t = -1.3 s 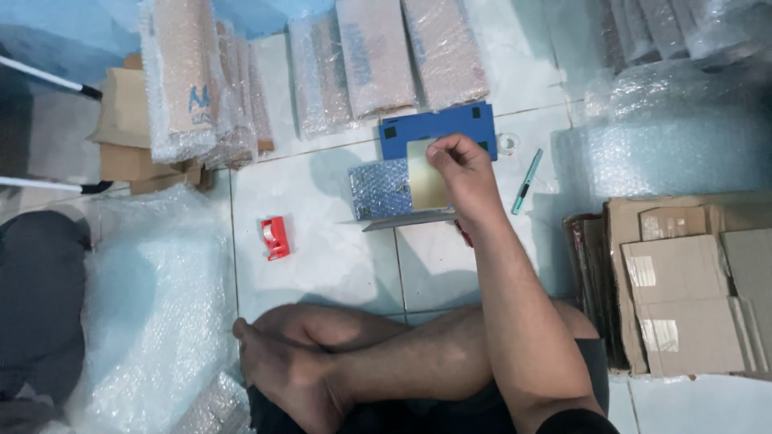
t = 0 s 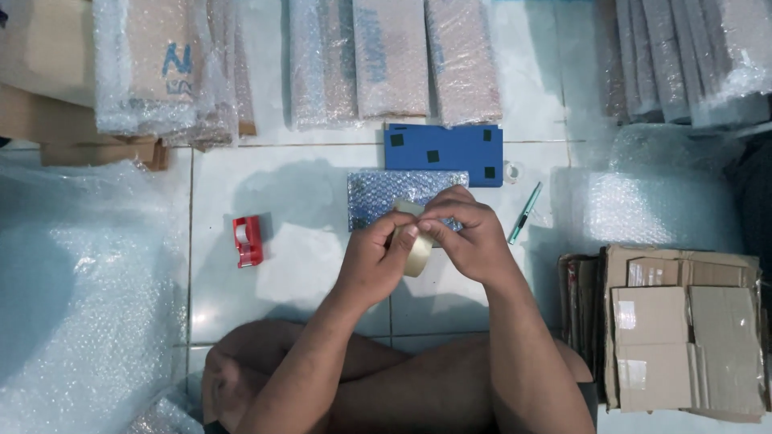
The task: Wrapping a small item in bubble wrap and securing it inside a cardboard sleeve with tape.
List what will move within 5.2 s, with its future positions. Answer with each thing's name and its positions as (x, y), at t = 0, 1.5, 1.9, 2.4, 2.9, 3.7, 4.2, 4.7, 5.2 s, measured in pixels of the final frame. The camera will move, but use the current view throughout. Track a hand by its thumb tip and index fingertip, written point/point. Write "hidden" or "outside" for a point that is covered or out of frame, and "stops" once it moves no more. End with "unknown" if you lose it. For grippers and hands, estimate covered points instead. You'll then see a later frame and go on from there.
roll of clear packing tape: (413, 241) (446, 214) (502, 231) (512, 217) (481, 249) (416, 262) (417, 261) (420, 262) (426, 271)
bubble-wrapped blue item with cardboard sleeve: (408, 200) (408, 200) (412, 198) (412, 199) (408, 216) (388, 221) (389, 218) (391, 218) (397, 223)
left hand: (412, 230)/(422, 230) (416, 262)/(390, 205) (388, 219)/(396, 162) (395, 196)/(384, 166) (386, 209)/(386, 202) (370, 223)/(380, 221) (370, 222)/(377, 220) (373, 223)/(376, 221) (381, 226)/(388, 221)
right hand: (420, 223)/(418, 219) (473, 207)/(471, 206) (542, 186)/(538, 184) (541, 186)/(538, 183) (480, 223)/(477, 222) (420, 248)/(422, 246) (429, 244)/(429, 242) (433, 240)/(431, 237) (444, 225)/(441, 227)

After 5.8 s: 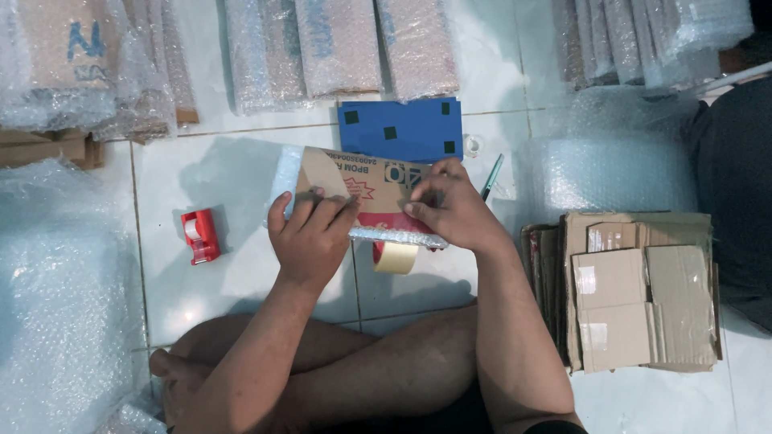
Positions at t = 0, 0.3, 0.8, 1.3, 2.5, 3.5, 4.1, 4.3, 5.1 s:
roll of clear packing tape: (394, 256) (398, 256) (403, 260) (402, 258) (383, 224) (375, 219) (376, 229) (373, 247) (363, 261)
bubble-wrapped blue item with cardboard sleeve: (362, 198) (364, 200) (369, 203) (369, 203) (341, 209) (336, 225) (336, 228) (329, 228) (304, 207)
left hand: (344, 196)/(356, 205) (348, 202)/(356, 213) (348, 204)/(362, 211) (344, 206)/(359, 210) (330, 218)/(319, 215) (328, 214)/(337, 206) (331, 211)/(339, 211) (334, 207)/(332, 202) (309, 190)/(304, 180)
right hand: (410, 208)/(411, 201) (394, 213)/(412, 183) (410, 193)/(427, 164) (423, 189)/(430, 165) (383, 196)/(387, 202) (364, 208)/(382, 205) (362, 220)/(386, 219) (363, 235)/(381, 235) (350, 254)/(374, 246)

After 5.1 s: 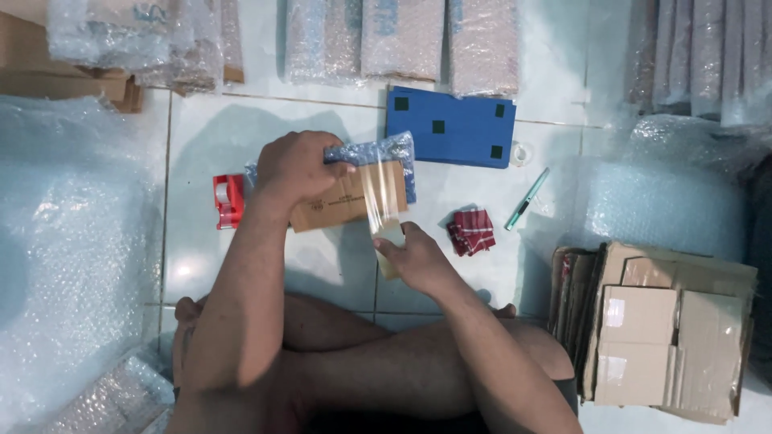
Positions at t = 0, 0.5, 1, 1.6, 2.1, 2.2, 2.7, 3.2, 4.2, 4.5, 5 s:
roll of clear packing tape: (388, 248) (387, 254) (390, 249) (434, 231) (430, 238) (427, 233) (396, 192) (396, 178) (409, 207) stops
bubble-wrapped blue item with cardboard sleeve: (337, 184) (334, 185) (333, 193) (381, 215) (380, 239) (378, 236) (364, 221) (366, 211) stops
teal utility knife: (527, 199) (527, 199) (527, 199) (527, 199) (527, 199) (527, 199) (527, 199) (529, 186) (396, 160) (399, 154) (392, 148)
left hand: (345, 168)/(340, 157) (339, 168)/(336, 158) (328, 172)/(332, 160) (378, 184)/(378, 194) (396, 240)/(395, 214) (382, 240)/(388, 216) (419, 204)/(401, 190) (410, 195)/(401, 206) (430, 223)/(414, 237) (432, 227)/(414, 241) (433, 227)/(416, 243)
right hand: (378, 239)/(399, 235) (375, 242)/(400, 239) (374, 239)/(400, 231) (413, 219)/(437, 211) (425, 215)/(433, 211) (424, 206)/(431, 206) (414, 208)/(407, 183) (525, 201)/(528, 202) (429, 161)/(428, 156) (429, 152)/(442, 154) (425, 152)/(442, 152)

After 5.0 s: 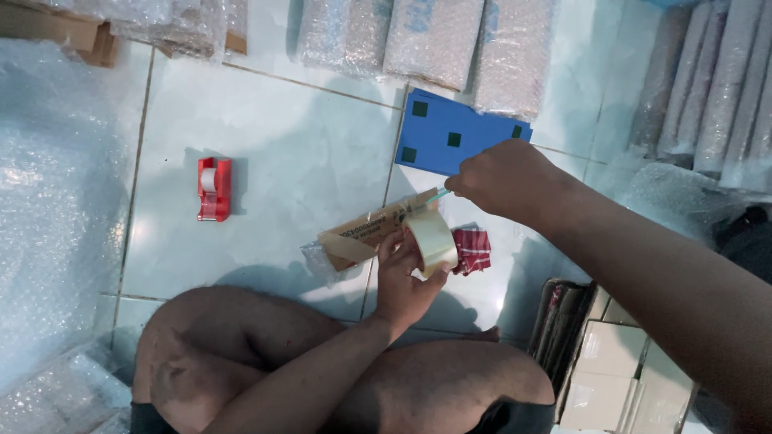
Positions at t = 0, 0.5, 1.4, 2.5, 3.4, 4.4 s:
roll of clear packing tape: (429, 241) (428, 240) (419, 234) (429, 248) (465, 287) (488, 304)
teal utility knife: (444, 192) (444, 192) (541, 233) (534, 240) stops
left hand: (448, 266)/(424, 276) (447, 262)/(422, 276) (442, 252)/(417, 270) (440, 258)/(428, 268) (474, 334)/(456, 316) (494, 366)/(456, 324)
right hand: (458, 187)/(473, 190) (456, 181)/(468, 189) (534, 245)/(548, 232) (389, 202)/(394, 188) (490, 189)/(473, 170) (521, 264)/(517, 267)

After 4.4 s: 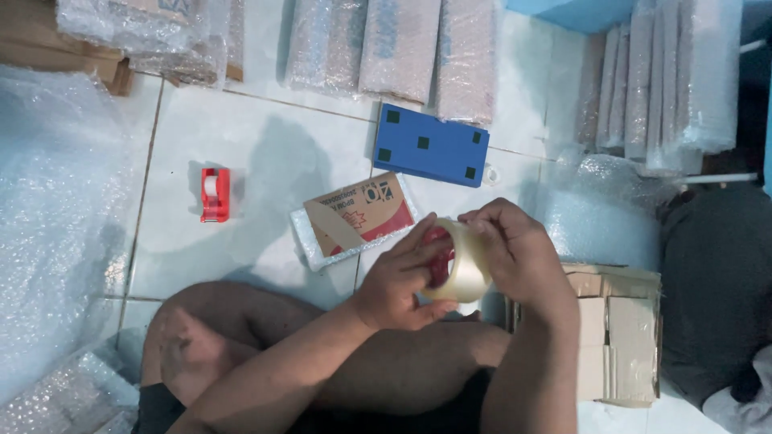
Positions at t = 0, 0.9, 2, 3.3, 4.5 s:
roll of clear packing tape: (454, 262) (486, 214) (443, 267) (402, 235) (419, 222)
bubble-wrapped blue item with cardboard sleeve: (357, 219) (361, 219) (349, 231) (410, 214) (397, 219)
left hand: (461, 307)/(429, 283) (364, 254)/(365, 212) (317, 229)/(310, 212) (405, 270)/(382, 256) (401, 251)/(402, 225)
right hand: (477, 225)/(476, 231) (543, 194)/(532, 199) (458, 217)/(455, 225) (423, 203)/(420, 203) (438, 209)/(439, 208)

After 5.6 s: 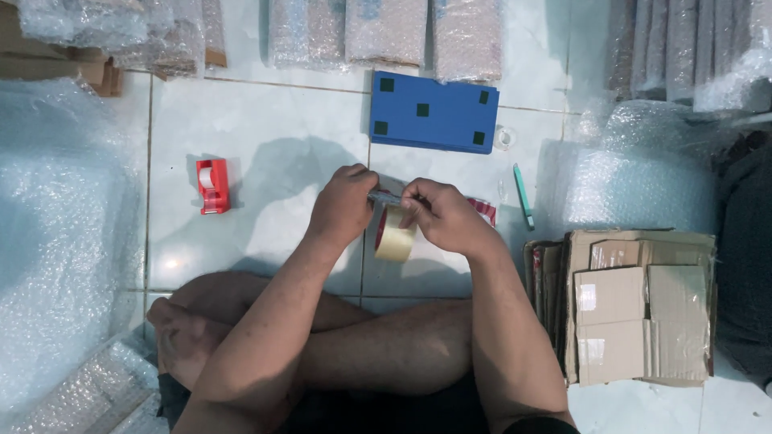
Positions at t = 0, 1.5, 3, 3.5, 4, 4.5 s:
left hand: (367, 200)/(372, 192) (367, 202)/(372, 197) (378, 199)/(373, 199) (380, 195)/(376, 196) (384, 200)/(388, 189) (377, 199)/(383, 194)
right hand: (405, 202)/(404, 209) (403, 194)/(399, 197) (401, 192)/(407, 182) (399, 188)/(401, 192) (399, 186)/(402, 190) (405, 173)/(413, 165)

